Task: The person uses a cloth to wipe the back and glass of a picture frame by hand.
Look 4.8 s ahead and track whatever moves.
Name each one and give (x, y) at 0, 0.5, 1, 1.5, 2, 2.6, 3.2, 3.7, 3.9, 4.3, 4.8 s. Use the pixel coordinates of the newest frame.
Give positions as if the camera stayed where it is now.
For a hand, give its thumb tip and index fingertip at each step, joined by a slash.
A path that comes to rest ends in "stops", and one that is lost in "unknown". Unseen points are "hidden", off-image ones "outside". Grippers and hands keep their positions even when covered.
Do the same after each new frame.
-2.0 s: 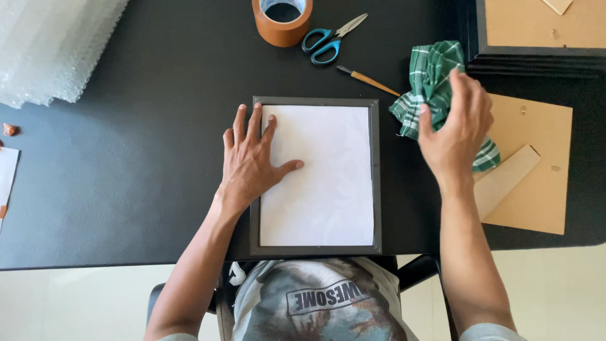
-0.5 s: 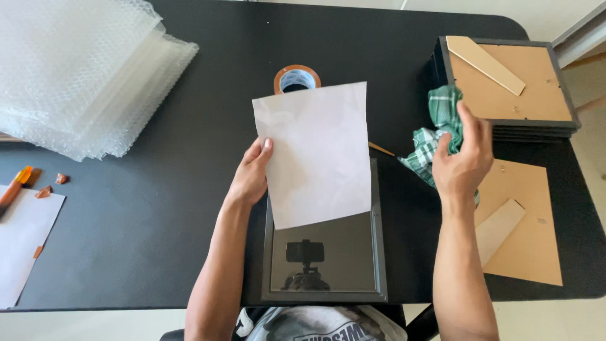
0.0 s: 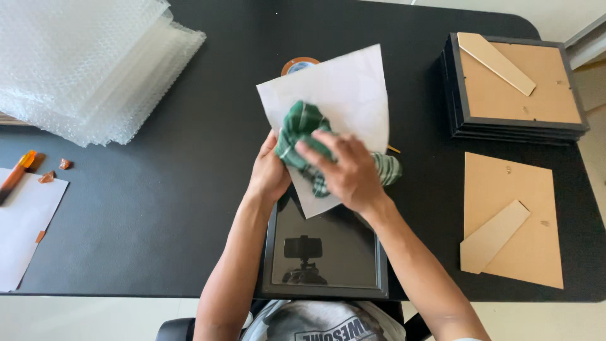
white paper sheet: (329, 123) (186, 185) (165, 205) (157, 212) stops
green plaid cloth: (317, 152) (409, 149) (398, 145) (392, 173) (388, 202) (406, 180) (412, 183) (432, 180) stops
dark gray picture frame: (325, 227) (325, 227) (325, 227) (318, 222) (319, 186) (322, 182) (325, 182) (324, 184) (323, 185) (322, 186) (316, 186)
clear glass pane: (324, 237) (324, 237) (324, 237) (312, 225) (317, 188) (321, 183) (325, 183) (324, 186) (323, 187) (321, 187) (316, 187)
left hand: (285, 127)/(293, 118) (136, 161)/(121, 177) (125, 182)/(94, 164) (284, 193)/(257, 195) (272, 163)/(259, 169) (274, 169)/(263, 167) (279, 158)/(274, 161) (272, 149)/(291, 156) (272, 152)/(289, 157) (271, 152)/(287, 154) (262, 151)/(279, 152)
right hand: (322, 155)/(299, 146) (419, 142)/(408, 118) (400, 147)/(398, 125) (402, 159)/(398, 134) (387, 179)/(391, 158) (377, 159)/(398, 132) (388, 147)/(380, 149) (359, 142)/(365, 127) (340, 128)/(340, 122) (354, 121)/(360, 113) (361, 129)/(357, 136)

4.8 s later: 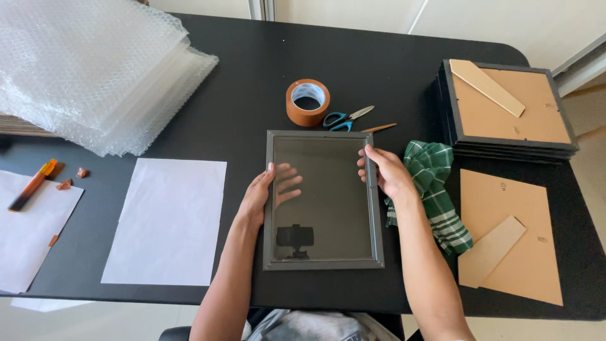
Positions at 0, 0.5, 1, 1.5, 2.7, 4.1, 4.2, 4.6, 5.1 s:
green plaid cloth: (433, 194) (433, 194) (433, 194) (433, 194) (433, 194) (333, 196) (344, 165) (338, 156) (354, 128)
dark gray picture frame: (322, 199) (322, 201) (322, 201) (323, 203) (326, 209) stops
clear glass pane: (322, 199) (322, 201) (322, 201) (322, 203) (347, 186) (330, 187) (333, 186) (338, 187) (342, 191)
left hand: (272, 164)/(287, 166) (272, 166)/(288, 168) (275, 166)/(291, 169) (271, 165)/(289, 165) (282, 157)/(285, 153) (283, 156)/(301, 151) (282, 156)/(303, 152) (276, 153)/(304, 153) (274, 154)/(311, 156)
right hand: (365, 146)/(361, 152) (371, 146)/(363, 148) (368, 151)/(369, 155) (371, 153)/(366, 162) (405, 142)/(404, 131) (329, 189)/(302, 179) (340, 161)/(315, 149) (330, 149)/(309, 132) (350, 115)/(335, 97)

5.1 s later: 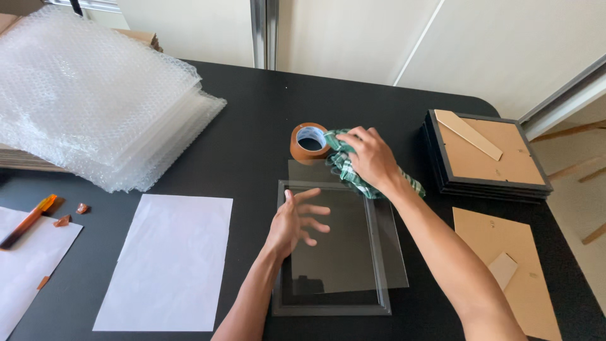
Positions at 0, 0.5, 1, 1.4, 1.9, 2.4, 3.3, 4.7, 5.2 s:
green plaid cloth: (358, 166) (343, 182) (349, 195) (394, 172) (328, 237) (343, 186) (351, 206) (355, 168) (365, 204)
clear glass pane: (343, 225) (343, 226) (336, 222) (335, 219) (322, 207) (322, 211) (296, 192) (314, 205) (315, 197)
left hand: (286, 189)/(318, 191) (293, 188)/(321, 193) (285, 187)/(313, 190) (281, 185)/(310, 187) (265, 185)/(296, 179) (271, 183)/(299, 182) (244, 183)/(272, 172) (257, 182)/(289, 179) (259, 180)/(289, 175)
right hand: (353, 154)/(339, 138) (327, 168)/(308, 156) (341, 186)/(320, 170) (395, 162)/(384, 135) (321, 244)/(296, 223) (335, 181)/(322, 163) (345, 207)/(328, 183) (351, 163)/(336, 143) (381, 165)/(357, 170)

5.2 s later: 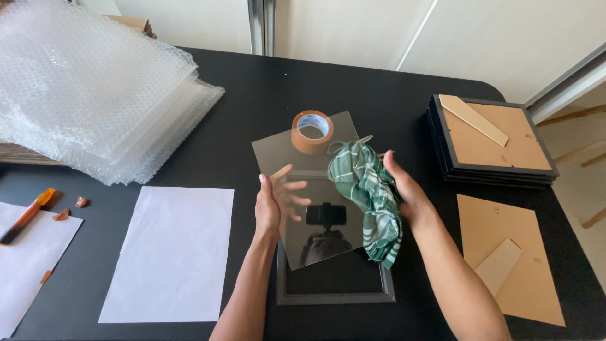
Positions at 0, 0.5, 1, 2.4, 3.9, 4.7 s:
green plaid cloth: (369, 194) (383, 175) (372, 196) (374, 153) (339, 159) (320, 175)
clear glass pane: (317, 188) (312, 157) (333, 182) (335, 191) (340, 199) (334, 189)
left hand: (260, 171)/(290, 166) (234, 175)/(270, 156) (266, 177)/(284, 165) (277, 176)/(297, 161) (308, 215)/(311, 167) (301, 202)/(298, 173)
right hand: (385, 154)/(360, 160) (367, 183)/(357, 176) (345, 217)/(329, 211) (372, 158)/(350, 138) (322, 127)/(310, 129) (306, 188)/(283, 177)

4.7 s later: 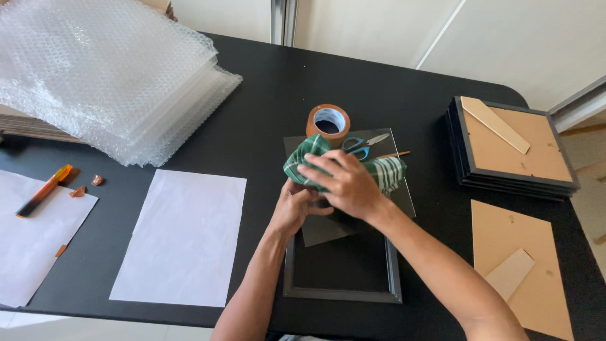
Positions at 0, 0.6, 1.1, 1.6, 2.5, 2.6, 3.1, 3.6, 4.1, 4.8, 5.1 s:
green plaid cloth: (336, 169) (384, 151) (359, 159) (376, 147) (325, 177) (322, 180) (358, 203) (337, 221) (422, 162) (382, 132) (379, 144)
clear glass pane: (348, 185) (338, 182) (338, 170) (337, 173) (331, 167) (332, 168) (323, 160) (318, 160) (317, 160) (326, 172) (330, 173)
left hand: (315, 195)/(313, 165) (306, 195)/(300, 149) (298, 190)/(289, 146) (298, 190)/(290, 146) (259, 163)/(287, 151) (256, 165)/(283, 148) (250, 162)/(273, 146) (243, 167)/(265, 148) (242, 164)/(265, 146) (257, 166)/(285, 149) (260, 165)/(288, 150)
right hand: (320, 182)/(299, 169) (364, 143)/(360, 121) (334, 159)/(321, 137) (360, 151)/(345, 125) (303, 184)/(279, 168) (303, 189)/(279, 175) (350, 220)/(327, 202) (322, 234)/(295, 221) (416, 167)/(405, 146) (367, 131)/(355, 111) (362, 145)/(349, 120)

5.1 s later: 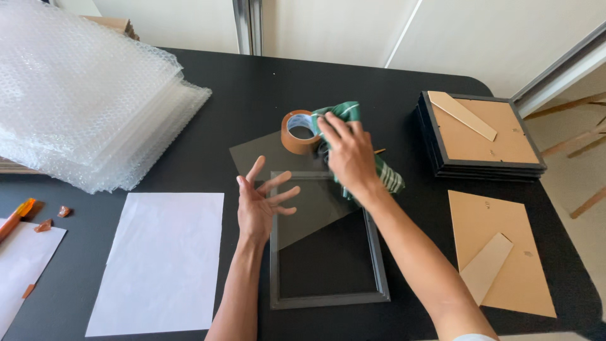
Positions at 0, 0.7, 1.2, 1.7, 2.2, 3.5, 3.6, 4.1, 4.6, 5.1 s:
green plaid cloth: (350, 144) (377, 158) (360, 191) (341, 211) (355, 153) (368, 198) stops
clear glass pane: (306, 177) (316, 164) (317, 180) (297, 172) (308, 176) (291, 167) (291, 167) (327, 182) (448, 239) (505, 250)
left hand: (235, 177)/(263, 158) (228, 175)/(259, 154) (239, 179)/(276, 161) (251, 180)/(251, 159) (267, 181)/(267, 156) (243, 177)/(248, 154) (242, 177)/(248, 154) (281, 186)/(285, 162) (402, 232)/(408, 226) (460, 239)/(449, 225)
right hand: (336, 146)/(321, 123) (364, 146)/(369, 123) (322, 218)/(316, 215) (327, 236)/(304, 235) (344, 152)/(325, 141) (334, 199)/(340, 177) (344, 207)/(343, 177) (379, 204)/(371, 187) (507, 268)/(501, 250) (550, 266)/(545, 263)

